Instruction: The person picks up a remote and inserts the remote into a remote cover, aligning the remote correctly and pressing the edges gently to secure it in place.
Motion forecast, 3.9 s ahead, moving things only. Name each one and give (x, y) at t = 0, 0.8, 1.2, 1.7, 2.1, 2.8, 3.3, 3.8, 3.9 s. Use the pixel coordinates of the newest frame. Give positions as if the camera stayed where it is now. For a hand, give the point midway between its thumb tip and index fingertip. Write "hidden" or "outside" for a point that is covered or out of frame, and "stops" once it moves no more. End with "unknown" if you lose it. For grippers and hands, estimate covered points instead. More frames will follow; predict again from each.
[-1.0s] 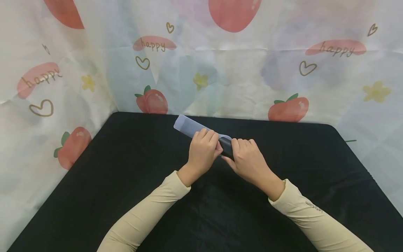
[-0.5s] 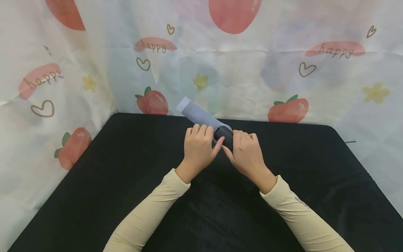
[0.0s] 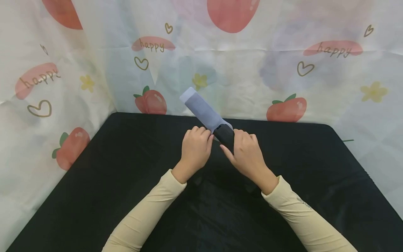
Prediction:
black remote control: (220, 131) (221, 133) (219, 138) (217, 147) (217, 150) (217, 155) (218, 155) (226, 150) (225, 150)
translucent blue remote cover: (206, 114) (208, 121) (202, 129) (197, 143) (197, 150) (196, 155) (199, 155) (209, 148) (209, 148)
left hand: (219, 136) (225, 145) (217, 144) (225, 141) (225, 142) (229, 145) (230, 146) (206, 142) (206, 144)
right hand: (235, 139) (235, 145) (235, 142) (234, 149) (236, 150) (233, 155) (236, 154) (248, 150) (247, 151)

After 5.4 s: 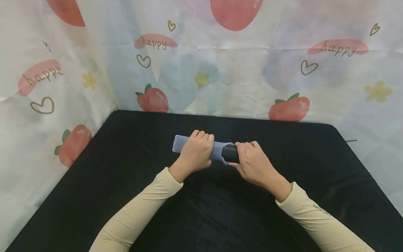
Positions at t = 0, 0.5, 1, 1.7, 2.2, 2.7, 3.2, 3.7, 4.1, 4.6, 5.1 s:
black remote control: (221, 150) (216, 141) (220, 122) (219, 129) (217, 134) (214, 152) (211, 155) (217, 147) (216, 150) (217, 152) (215, 153)
translucent blue remote cover: (204, 148) (201, 133) (207, 111) (206, 119) (204, 128) (199, 151) (196, 153) (205, 145) (204, 148) stops
left hand: (215, 147) (212, 129) (220, 131) (227, 140) (224, 145) (227, 145) (230, 148) (217, 143) (199, 140) (204, 145) (209, 148)
right hand: (239, 154) (236, 147) (240, 131) (238, 138) (237, 140) (236, 155) (233, 160) (241, 151) (242, 153) (240, 156) (239, 157)

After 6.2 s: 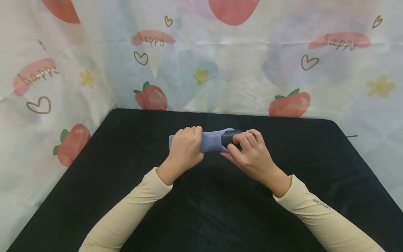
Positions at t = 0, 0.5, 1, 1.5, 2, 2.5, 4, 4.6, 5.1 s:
black remote control: (210, 141) (211, 142) (209, 151) (209, 157) (210, 156) (208, 145) (205, 147) (202, 147) (200, 151)
translucent blue remote cover: (203, 141) (206, 143) (204, 150) (205, 156) (206, 154) (204, 145) (202, 147) (200, 148) (197, 151)
left hand: (206, 140) (208, 143) (206, 146) (207, 150) (214, 152) (218, 146) (213, 148) (212, 147) (209, 152)
right hand: (235, 149) (239, 149) (241, 144) (241, 151) (241, 155) (247, 149) (238, 161) (233, 163) (238, 162)

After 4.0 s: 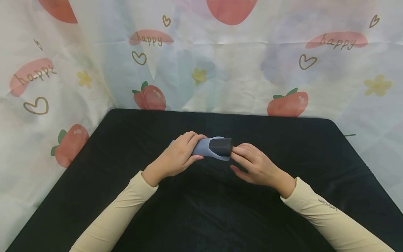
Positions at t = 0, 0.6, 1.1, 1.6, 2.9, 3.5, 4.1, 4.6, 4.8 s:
black remote control: (203, 147) (201, 147) (198, 151) (199, 158) (195, 157) (196, 155) (199, 159) stops
translucent blue remote cover: (201, 147) (198, 148) (196, 151) (197, 157) (193, 157) (196, 155) (198, 159) (200, 161) (202, 159)
left hand: (212, 148) (210, 147) (208, 152) (207, 158) (206, 157) (209, 155) (211, 159) (214, 161) (216, 160)
right hand: (236, 160) (232, 163) (237, 162) (240, 169) (241, 162) (237, 167) (240, 167) (236, 173) (238, 170)

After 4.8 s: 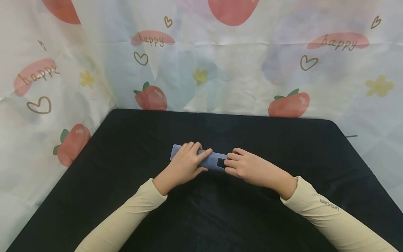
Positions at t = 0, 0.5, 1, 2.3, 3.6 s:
black remote control: (203, 159) (204, 150) (210, 150) (219, 147) (201, 133)
translucent blue remote cover: (203, 159) (204, 150) (210, 150) (219, 147) (201, 133)
left hand: (217, 160) (218, 149) (223, 150) (208, 139) (188, 133)
right hand: (238, 170) (239, 150) (237, 153) (244, 150) (227, 133)

